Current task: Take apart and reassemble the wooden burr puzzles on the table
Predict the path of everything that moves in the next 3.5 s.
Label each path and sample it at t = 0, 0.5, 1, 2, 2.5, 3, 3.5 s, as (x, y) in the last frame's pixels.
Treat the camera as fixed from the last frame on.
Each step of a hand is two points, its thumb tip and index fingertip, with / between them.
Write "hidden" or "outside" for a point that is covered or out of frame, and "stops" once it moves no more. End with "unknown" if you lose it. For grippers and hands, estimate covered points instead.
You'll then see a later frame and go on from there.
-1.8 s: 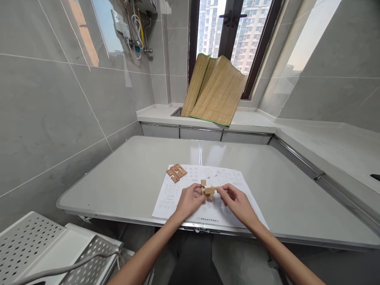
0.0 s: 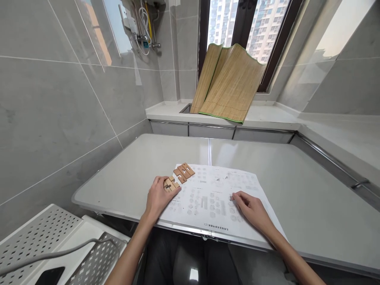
left hand: (179, 187)/(171, 180) (179, 187)/(168, 176) (169, 185)/(161, 180) (172, 190)/(165, 196) stops
right hand: (234, 195)/(234, 204) (234, 194)/(233, 204) (237, 202)/(237, 210) (246, 200)/(245, 208) stops

